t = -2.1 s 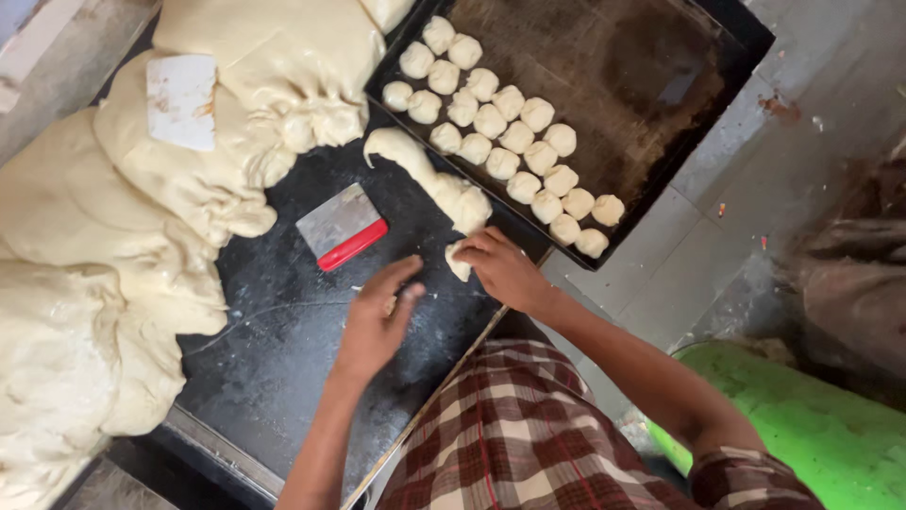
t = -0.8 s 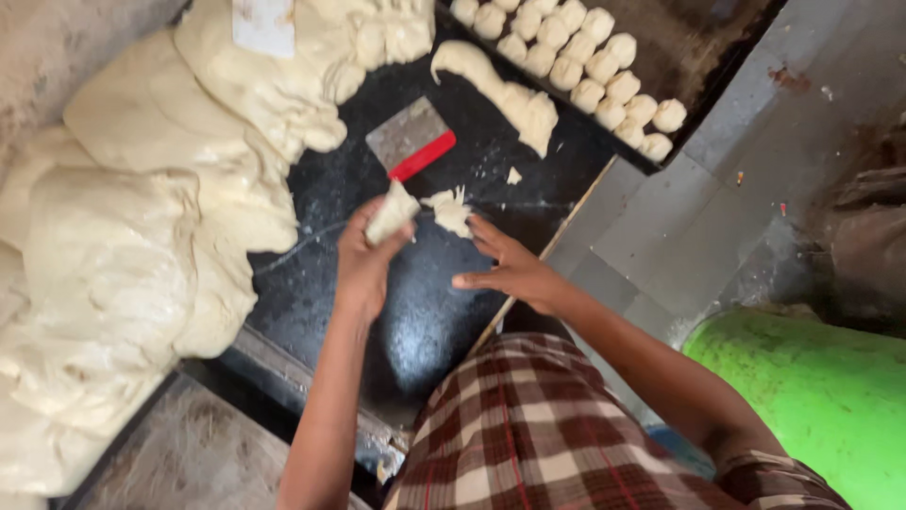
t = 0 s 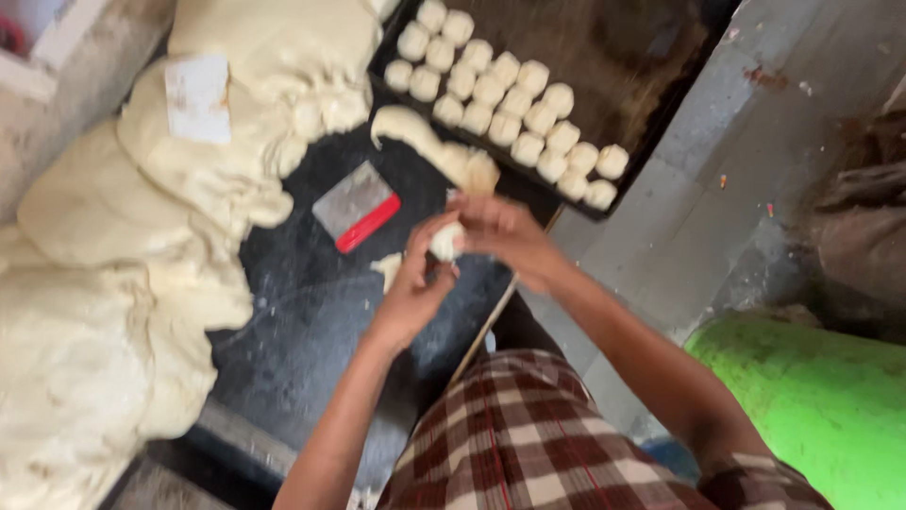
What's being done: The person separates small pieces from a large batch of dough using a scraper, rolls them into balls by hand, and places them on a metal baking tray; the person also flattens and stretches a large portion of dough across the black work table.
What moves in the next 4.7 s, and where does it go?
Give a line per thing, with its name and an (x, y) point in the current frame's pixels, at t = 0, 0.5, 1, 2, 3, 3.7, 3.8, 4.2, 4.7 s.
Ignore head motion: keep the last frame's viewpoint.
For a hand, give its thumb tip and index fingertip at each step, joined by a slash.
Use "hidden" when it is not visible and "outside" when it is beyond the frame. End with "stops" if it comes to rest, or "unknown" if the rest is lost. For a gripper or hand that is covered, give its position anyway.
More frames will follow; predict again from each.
red-handled metal dough scraper: (355, 207) (355, 207) (355, 207) (355, 207) (355, 207) (299, 241) (336, 292) (394, 281) (447, 243)
long strip of dough: (436, 149) (459, 150) (442, 175) (465, 288) (440, 288) (415, 299) (431, 277) (439, 281) hidden
small dough ball: (447, 241) (598, 107) (577, 109) stops
small dough ball: hidden hidden hidden hidden hidden hidden hidden (343, 344) (287, 332)
left hand: (447, 275)/(451, 224) (440, 115)/(411, 95) (432, 180)/(420, 166) (486, 294)/(455, 256) (378, 353)/(380, 319) (376, 353)/(340, 321) (375, 348)/(342, 317) (351, 343)/(338, 331) (299, 332)/(278, 311)
right hand: (458, 242)/(449, 204) (613, 103)/(615, 74) (489, 183)/(460, 138) (492, 274)/(467, 254) (403, 395)/(381, 328) (302, 256)/(300, 233) (332, 297)/(326, 271) (378, 285)/(382, 261) (437, 241)/(441, 218)

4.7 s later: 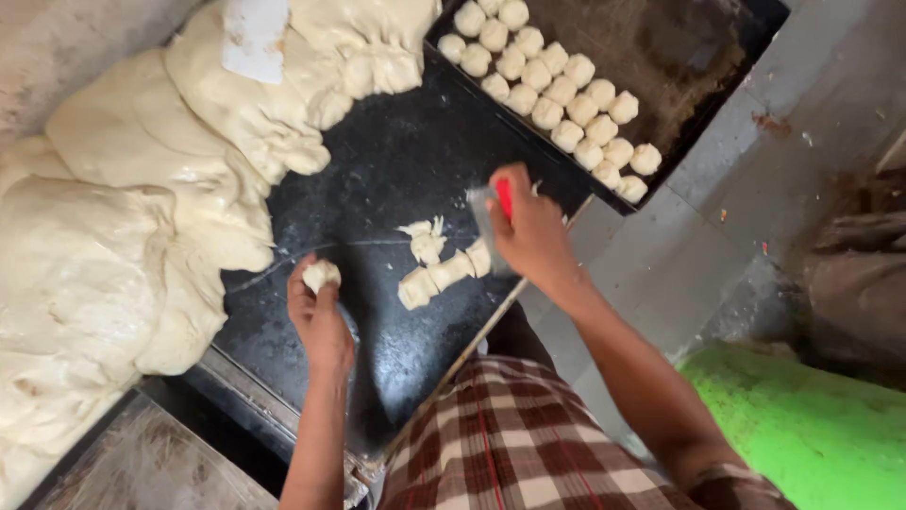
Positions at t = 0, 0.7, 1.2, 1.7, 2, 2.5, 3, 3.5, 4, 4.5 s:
red-handled metal dough scraper: (491, 215) (520, 170) (407, 130) stops
small dough ball: (321, 276) (362, 236) (353, 229) (416, 206) (431, 239) (435, 267) (455, 252) (529, 229) (660, 136) (646, 133)
ragged scrap of dough: (425, 242) (425, 242) (408, 216) (416, 213) stops
left hand: (333, 278)/(315, 254) (377, 238)/(367, 214) (348, 225)/(343, 211) (414, 204)/(409, 184) (425, 261)/(410, 210) (436, 286)/(453, 251) (462, 255)/(462, 239) (544, 213)/(565, 193) (650, 174)/(593, 96) (439, 290)/(433, 274)
right hand: (492, 205)/(501, 183) (526, 135)/(535, 117) (421, 228)/(418, 191) (447, 249)/(441, 209) (433, 238)/(429, 211) (462, 270)/(454, 225) (496, 259)/(492, 209) (568, 225)/(562, 201) (699, 134)/(701, 113) (635, 156)/(644, 119)

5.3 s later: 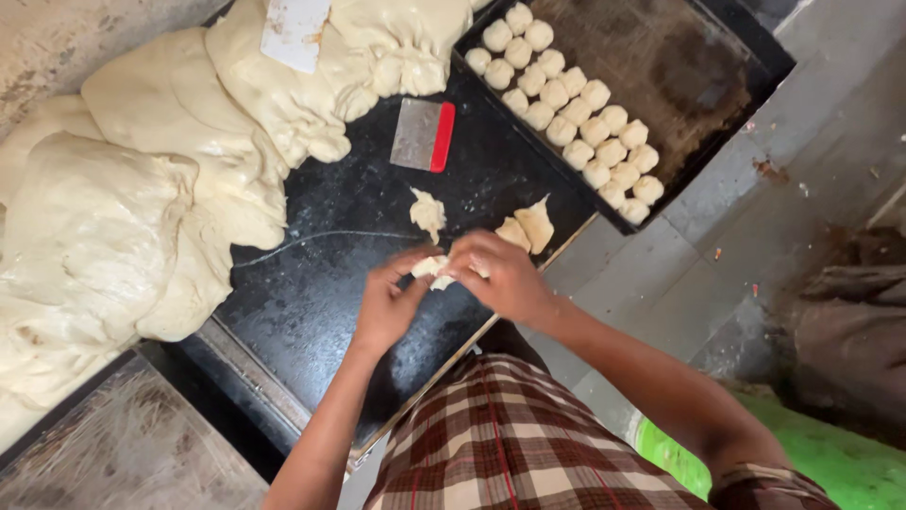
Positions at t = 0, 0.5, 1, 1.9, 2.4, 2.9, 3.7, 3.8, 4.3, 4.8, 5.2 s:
small dough ball: (432, 269) (413, 273) (440, 269) (620, 203) (643, 191) stops
small dough ball: (445, 275) (445, 275) (445, 275) (445, 275) (443, 262) (411, 215) (421, 277) (418, 276) (464, 248) (527, 115) outside
left hand: (432, 272)/(436, 246) (411, 288)/(412, 260) (428, 275)/(430, 258) (582, 243)/(572, 173) (447, 255)/(446, 247) (408, 215)/(402, 200) (411, 280)/(425, 257) (408, 288)/(424, 260) (459, 243)/(475, 214) (538, 183)/(477, 116) (490, 275)/(486, 248)
right hand: (449, 271)/(446, 263) (430, 281)/(421, 257) (453, 263)/(443, 249) (645, 202)/(640, 185) (612, 196)/(603, 192) (441, 255)/(440, 248) (428, 296)/(422, 285) (433, 273)/(429, 245) (480, 230)/(468, 217) (549, 126)/(562, 79) outside

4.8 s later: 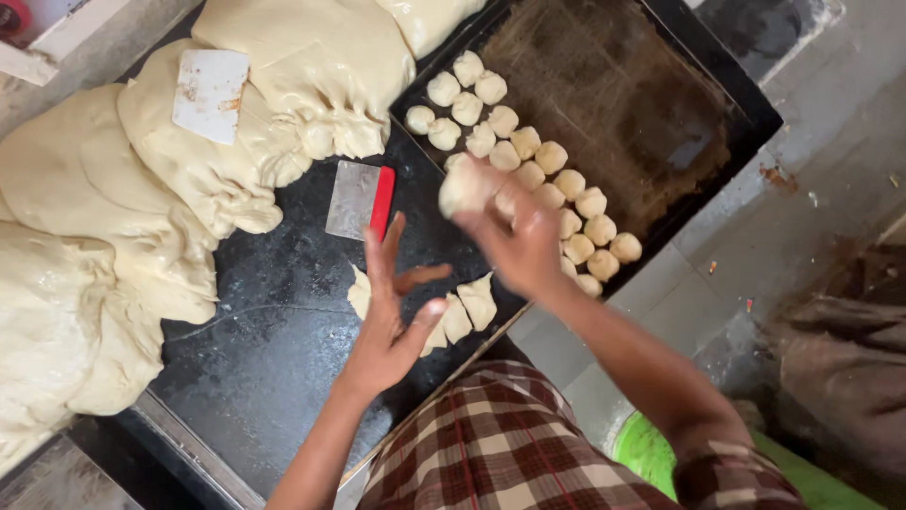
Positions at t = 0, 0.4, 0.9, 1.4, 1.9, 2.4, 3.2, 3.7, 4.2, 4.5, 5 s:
small dough ball: (464, 190) (495, 43) (470, 54) stops
small dough ball: (432, 333) (434, 335) (345, 304) (330, 327) (358, 331) (559, 78) (488, 77) stops
small dough ball: (454, 319) (454, 319) (454, 319) (454, 319) (454, 319) (454, 319) (374, 319) (316, 366) (306, 381) (313, 362) (390, 333)
left hand: (438, 307)/(374, 236) (433, 352)/(426, 326) (345, 309)/(340, 281) (321, 343)/(307, 327) (349, 370)/(355, 318) (378, 313)/(286, 263) (374, 338)/(360, 295) (294, 386)/(288, 362) (273, 372)/(305, 350) (315, 392)/(311, 369) (373, 328)/(384, 324)
right hand: (469, 222)/(479, 175) (509, 71)/(496, 43) (374, 355)/(349, 325) (334, 356)/(327, 350) (347, 345)/(347, 283) (569, 103)/(589, 66) (377, 315)/(362, 306) (331, 380)/(312, 371) (303, 425)/(285, 401) (316, 376)/(310, 353) (396, 343)/(381, 320)

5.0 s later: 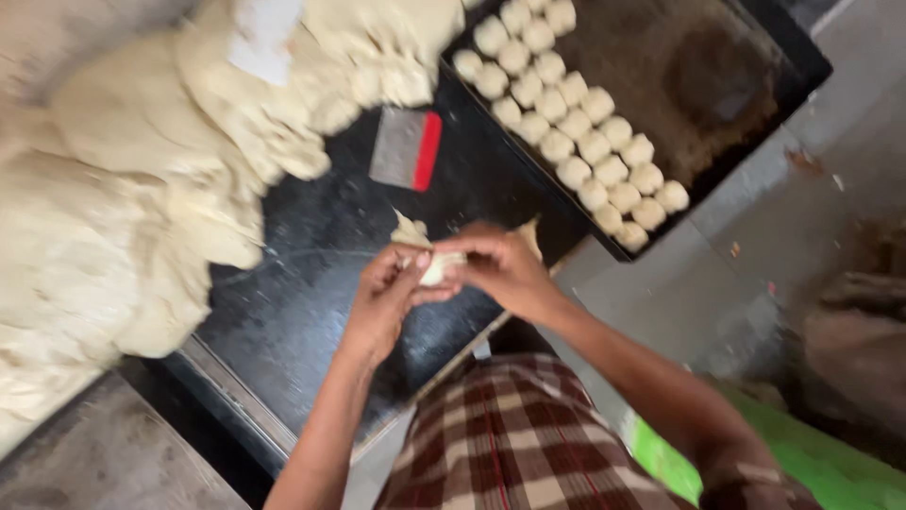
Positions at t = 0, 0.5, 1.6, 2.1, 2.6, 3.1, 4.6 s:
small dough ball: (440, 266) (481, 214) (561, 35) stops
small dough ball: (528, 237) (528, 237) (431, 249) (354, 280) (377, 284) (387, 271) (586, 64)
left hand: (426, 259)/(435, 257) (480, 214)/(506, 194) (425, 272)/(418, 219) (347, 301)/(355, 264) (354, 325)/(350, 321) (384, 306)/(379, 288) (488, 187)/(465, 141)
right hand: (449, 274)/(433, 251) (508, 202)/(500, 164) (438, 244)/(424, 226) (383, 330)/(357, 319) (375, 308)/(373, 285) (399, 299)/(390, 267) (660, 24)/outside

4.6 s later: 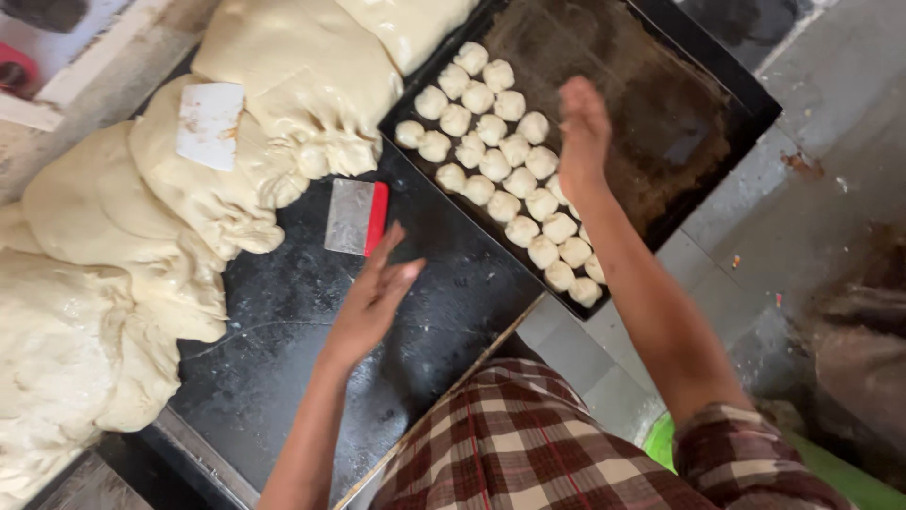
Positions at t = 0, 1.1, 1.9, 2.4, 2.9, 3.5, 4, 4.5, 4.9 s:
red-handled metal dough scraper: (355, 217) (355, 217) (355, 217) (355, 217) (355, 217) (355, 217) (355, 217) (355, 217) (375, 227)
ragged scrap of dough: hidden (321, 372) (305, 387) (353, 382) (395, 345) (448, 289) (467, 257) (509, 151) (515, 171)
left hand: (411, 275)/(393, 228) (326, 391)/(305, 353) (300, 387)/(312, 361) (353, 393)/(351, 386) (375, 340)/(380, 328) (445, 300)/(464, 270) (406, 268)/(415, 220) (341, 244)/(283, 236) (342, 261)/(309, 248)
right hand: (572, 103)/(572, 76) (329, 368)/(316, 357) (322, 417)/(304, 393) (364, 388)/(361, 367) (405, 360)/(401, 320) (458, 312)/(451, 296) (475, 264)/(471, 229) (536, 153)/(514, 149) (366, 261)/(376, 200)

